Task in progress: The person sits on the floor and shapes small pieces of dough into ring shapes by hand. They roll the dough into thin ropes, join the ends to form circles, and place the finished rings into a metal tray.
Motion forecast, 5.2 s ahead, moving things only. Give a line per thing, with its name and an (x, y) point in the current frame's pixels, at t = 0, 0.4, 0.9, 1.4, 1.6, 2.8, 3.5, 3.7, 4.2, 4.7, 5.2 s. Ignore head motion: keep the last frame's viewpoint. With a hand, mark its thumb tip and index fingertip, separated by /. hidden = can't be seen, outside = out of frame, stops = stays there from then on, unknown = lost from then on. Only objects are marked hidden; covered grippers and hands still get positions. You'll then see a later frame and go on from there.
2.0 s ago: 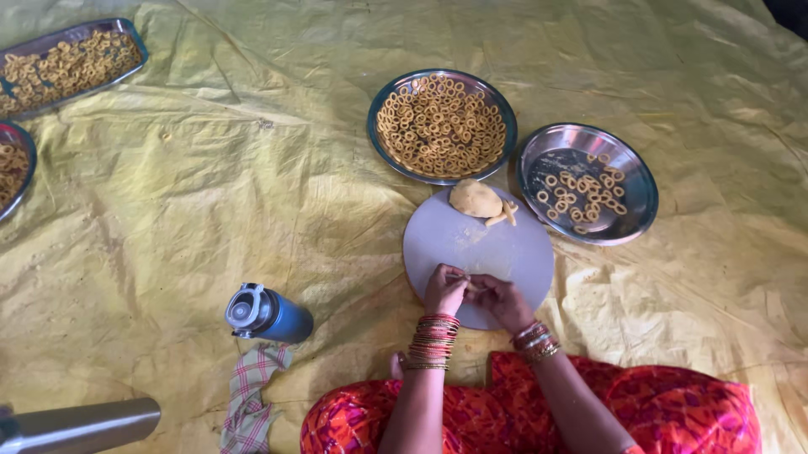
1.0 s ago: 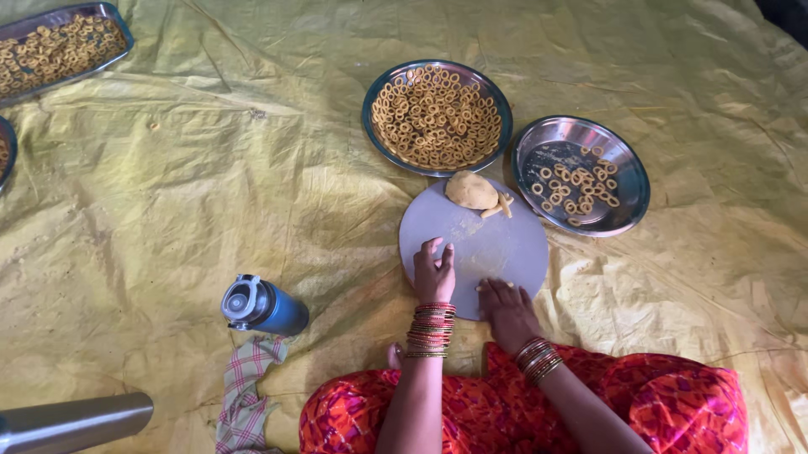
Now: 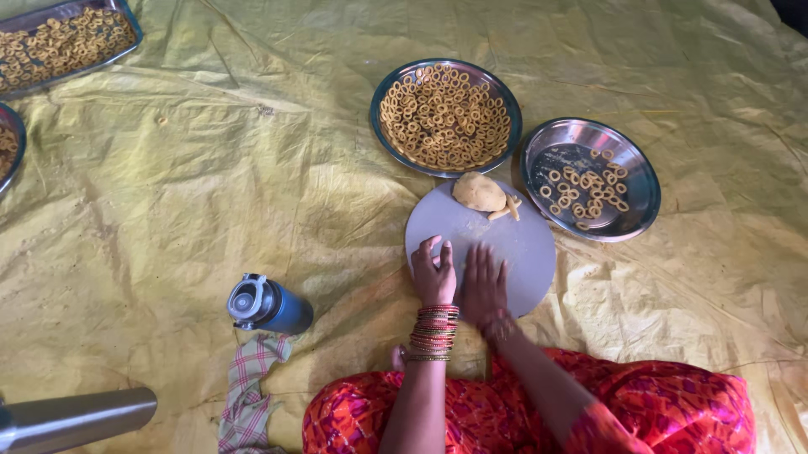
small dough piece / thin dough rope: hidden hidden (474, 278) (475, 282) (477, 272) hidden hidden hidden (480, 251) (477, 256) (470, 293)
right hand: (459, 280)/(476, 244) (459, 269)/(477, 233) (460, 313)/(481, 269) (459, 317)/(483, 276) (461, 298)/(488, 258) (452, 301)/(462, 266) (455, 262)/(471, 229) (451, 282)/(465, 248) (459, 258)/(490, 229) (456, 259)/(491, 234) (459, 332)/(470, 286)

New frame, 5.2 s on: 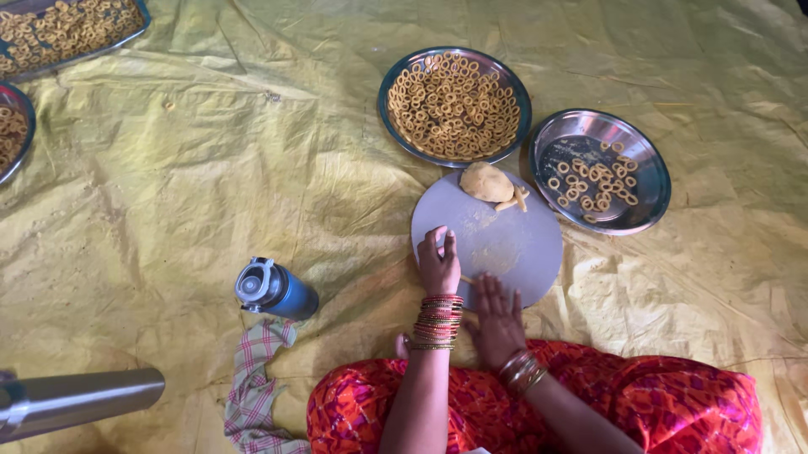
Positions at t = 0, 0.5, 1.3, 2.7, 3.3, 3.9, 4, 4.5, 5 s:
small dough piece / thin dough rope: (477, 282) (484, 269) (491, 258) stops
left hand: (451, 233)/(443, 227) (452, 244)/(441, 233) (457, 285)/(454, 271) (521, 376)/(514, 369) (515, 359)/(503, 353) (497, 364)/(493, 357) (492, 351)/(482, 340) (455, 291)/(441, 278) (435, 272)/(433, 269)
right hand: (466, 321)/(478, 275) (505, 282)/(508, 259) (490, 300)/(497, 281) (493, 299)/(490, 293) (495, 327)/(491, 307) (475, 296)/(474, 284) (482, 286)/(479, 276) (497, 282)/(481, 277) (478, 306)/(479, 278)

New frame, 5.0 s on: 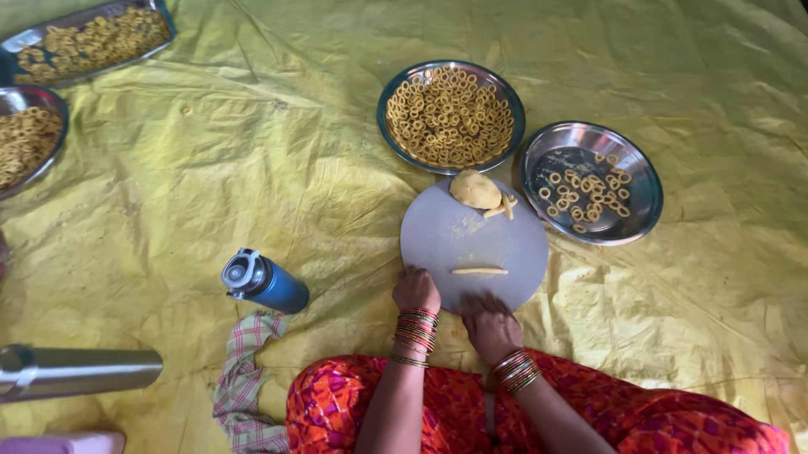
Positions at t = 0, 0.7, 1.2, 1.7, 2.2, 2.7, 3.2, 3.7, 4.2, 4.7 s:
small dough piece / thin dough rope: (480, 271) (481, 262) (469, 261) (471, 289) (476, 263) (485, 251) (486, 255) (483, 264) stops
left hand: (425, 280)/(424, 277) (410, 255)/(403, 233) (410, 254)/(402, 232) (412, 253)/(401, 232) (413, 252)/(403, 233) (415, 253)/(404, 234) (420, 253)/(407, 235) stops
right hand: (464, 315)/(467, 289) (434, 287)/(450, 246) (443, 272)/(466, 233) (438, 329)/(468, 289) (449, 280)/(484, 248) (458, 257)/(495, 229) (464, 262)/(499, 233) (458, 283)/(492, 256) (450, 298)/(485, 266) (452, 293)/(487, 262)

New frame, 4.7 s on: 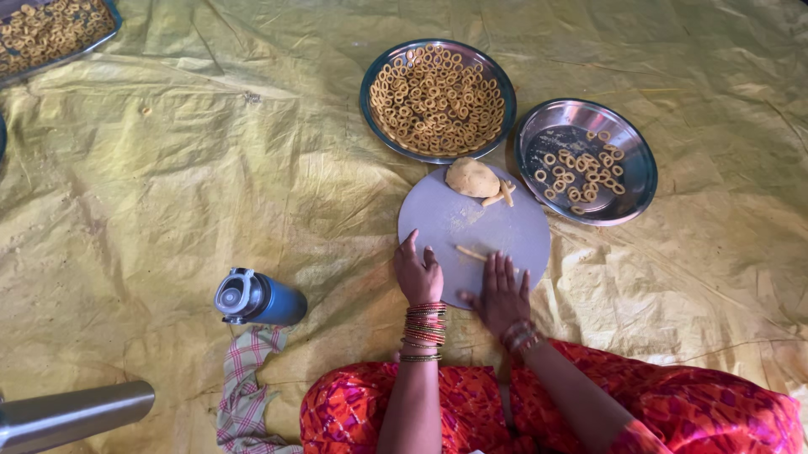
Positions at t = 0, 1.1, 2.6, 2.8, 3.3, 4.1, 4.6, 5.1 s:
small dough piece / thin dough rope: (486, 259) (491, 248) (488, 264) (492, 248) (485, 268) (487, 272) (481, 281) (486, 263)
right hand: (460, 289)/(493, 252) (467, 264)/(505, 232) (450, 287)/(457, 250) (443, 247)/(472, 216) (453, 295)/(463, 260) (443, 293)/(455, 252) (429, 311)/(447, 269) (462, 240)/(502, 212)

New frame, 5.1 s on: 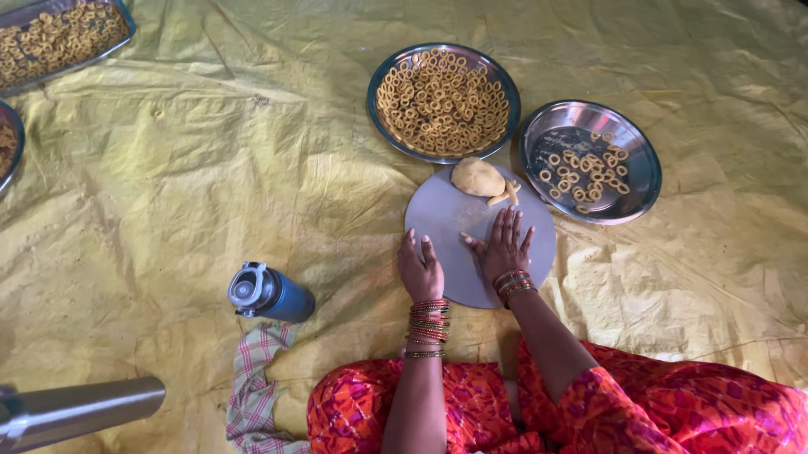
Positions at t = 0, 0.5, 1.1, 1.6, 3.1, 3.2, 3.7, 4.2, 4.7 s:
small dough piece / thin dough rope: (489, 261) (493, 245) (497, 241) (498, 263) (504, 232) (505, 229) (502, 251) stops
right hand: (465, 238)/(504, 210) (470, 254)/(502, 223) (480, 265)/(510, 227) (488, 309)/(511, 265) (499, 260)/(524, 220) (497, 254)/(525, 215) (488, 287)/(509, 243) (475, 296)/(501, 252) (468, 294)/(497, 249)

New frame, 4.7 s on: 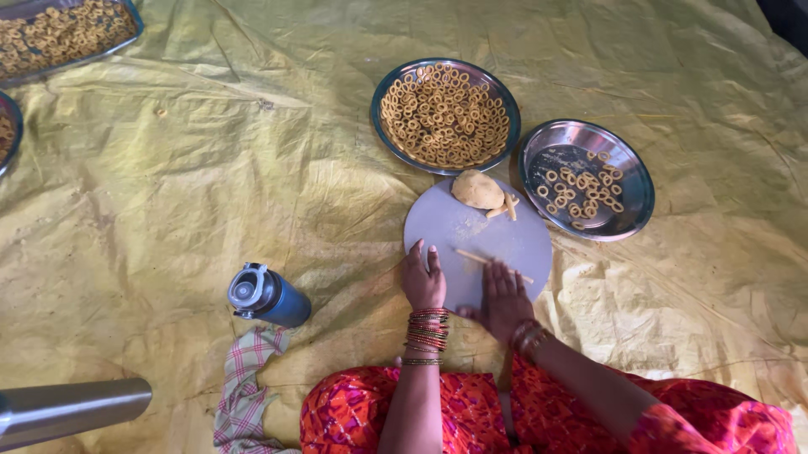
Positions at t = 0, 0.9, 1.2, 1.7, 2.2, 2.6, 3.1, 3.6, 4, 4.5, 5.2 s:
small dough piece / thin dough rope: (495, 265) (488, 278) (493, 257) (489, 270) (484, 275) (478, 286) (485, 255) (483, 256) (481, 281) (486, 250) (486, 260)
right hand: (463, 305)/(493, 261) (451, 305)/(470, 262) (447, 259)/(479, 226) (441, 270)/(456, 233) (434, 291)/(441, 247) (425, 320)/(429, 279) (444, 260)/(475, 227) (452, 259)/(480, 226) (456, 328)/(481, 284) (476, 271)/(504, 234) (477, 296)/(504, 256)

